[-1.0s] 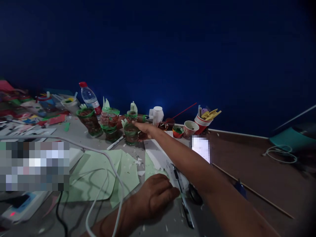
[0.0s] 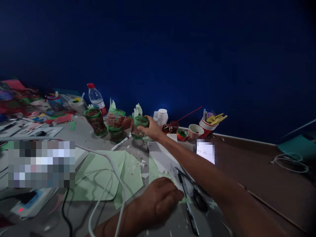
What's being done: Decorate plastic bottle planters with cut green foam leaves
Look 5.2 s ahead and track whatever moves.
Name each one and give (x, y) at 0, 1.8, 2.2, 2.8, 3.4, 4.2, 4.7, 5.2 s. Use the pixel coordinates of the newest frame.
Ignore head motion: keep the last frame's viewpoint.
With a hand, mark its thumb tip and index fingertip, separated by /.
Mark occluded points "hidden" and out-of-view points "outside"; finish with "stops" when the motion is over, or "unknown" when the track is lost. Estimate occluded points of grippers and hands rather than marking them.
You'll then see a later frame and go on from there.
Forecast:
green and brown bottle planter with tall leaves: (140, 126) (136, 106) stops
green and brown bottle planter with small leaves: hidden (145, 121) (151, 125) (166, 133) (163, 155) (170, 159) (172, 160) (174, 162)
left hand: (176, 199)/(184, 199) (173, 194)/(183, 192) (172, 195)/(183, 192) (160, 170)/(160, 158) (159, 163)/(158, 150) unknown
right hand: (138, 128)/(143, 116) (143, 117)/(145, 117) unknown

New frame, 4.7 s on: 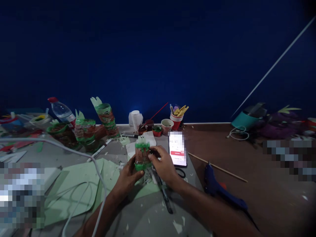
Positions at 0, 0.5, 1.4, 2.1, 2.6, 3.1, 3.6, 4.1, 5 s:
green and brown bottle planter with small leaves: (142, 157) (144, 158) (129, 147) (139, 155) (142, 159) (143, 161) (144, 162) (146, 164) (131, 150)
left hand: (144, 170)/(141, 154) (144, 171)/(141, 155) (129, 158)/(129, 151) (139, 166)/(135, 151) (142, 171)/(138, 154) (143, 174)/(140, 155) (143, 175)/(141, 157) (145, 176)/(144, 159) (131, 160)/(128, 148)
right hand: (151, 155)/(148, 150) (151, 154)/(152, 156) (158, 150)/(153, 150) (157, 148)/(152, 143) (152, 155)/(144, 149) (151, 156)/(147, 154) (155, 158)/(144, 154) (157, 158)/(152, 160) (157, 146)/(155, 139)

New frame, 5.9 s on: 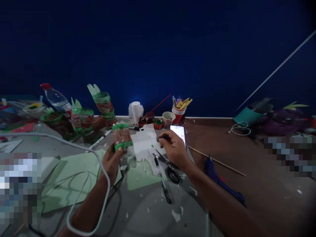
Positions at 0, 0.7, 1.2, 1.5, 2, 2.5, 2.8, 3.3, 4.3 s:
green and brown bottle planter with small leaves: (122, 137) (110, 134) (119, 141) (119, 141) (120, 140) (126, 140) (131, 142) (135, 144) (135, 145)
black-handled scissors: (169, 169) (169, 169) (169, 169) (169, 169) (169, 169) (169, 169) (169, 168) (164, 164) (166, 167)
left hand: (123, 147)/(122, 140) (118, 144)/(108, 133) (126, 148)/(122, 137) (125, 148)/(121, 137) (127, 149)/(122, 138) (131, 151)/(128, 141) (135, 155)/(131, 143) (138, 156)/(133, 143) (138, 157)/(134, 143)
right hand: (160, 140)/(159, 140) (160, 140)/(156, 139) (150, 141)/(146, 142) (138, 139)/(139, 135) (154, 139)/(150, 135) (178, 164)/(173, 163) (175, 169)/(170, 170) (167, 178)/(161, 177) (177, 175)/(171, 165)

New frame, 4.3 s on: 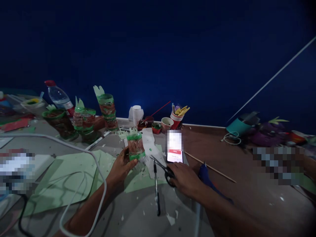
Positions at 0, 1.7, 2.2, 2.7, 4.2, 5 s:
green and brown bottle planter with small leaves: (136, 146) (115, 139) (112, 138) stops
black-handled scissors: (165, 169) (171, 162) (174, 159) (174, 159) stops
left hand: (137, 158)/(134, 145) (121, 149)/(115, 141) (106, 145)/(99, 141) (116, 149)/(113, 142) (125, 158)/(131, 154) (134, 160)/(138, 156)
right hand: (174, 178)/(168, 169) (175, 170)/(166, 161) (174, 165)/(169, 157) (174, 165)/(170, 157) (173, 166)/(169, 157) (171, 168)/(169, 158)

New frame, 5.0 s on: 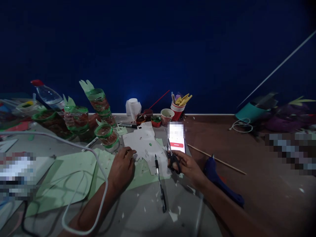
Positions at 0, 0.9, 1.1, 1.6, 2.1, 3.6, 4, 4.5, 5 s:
black-handled scissors: (171, 156) (162, 167) (164, 166) (168, 165) (162, 166) (162, 165) (163, 164) (163, 165) (166, 171)
left hand: (132, 157)/(136, 153) (135, 161)/(139, 159) (135, 161)/(138, 160) (131, 159)/(135, 160) (129, 159)/(133, 157) (137, 162)/(141, 158) (136, 164)/(139, 159) (143, 158)/(141, 165) (142, 158)/(143, 165)
right hand: (171, 165)/(168, 154) (168, 177)/(160, 166) (171, 176)/(163, 166) (174, 174)/(166, 164) (168, 177)/(161, 166) (167, 175)/(160, 162) (169, 174)/(161, 160) (168, 176)/(160, 163) (169, 179)/(161, 169)

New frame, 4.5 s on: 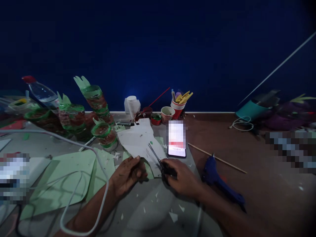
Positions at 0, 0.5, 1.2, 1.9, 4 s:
black-handled scissors: (162, 165) (166, 171) (161, 185) (156, 182) (155, 169)
white paper sheet with cut edges: (141, 142) (137, 142) (129, 135) (119, 136) (131, 140)
left hand: (142, 158)/(140, 165) (142, 158)/(142, 165) (138, 158)/(136, 164) (130, 156)/(130, 158) (145, 162)/(148, 175)
right hand: (168, 176)/(159, 163) (169, 181)/(162, 170) (170, 205)/(157, 188) (163, 197)/(151, 186) (154, 185)/(150, 169)

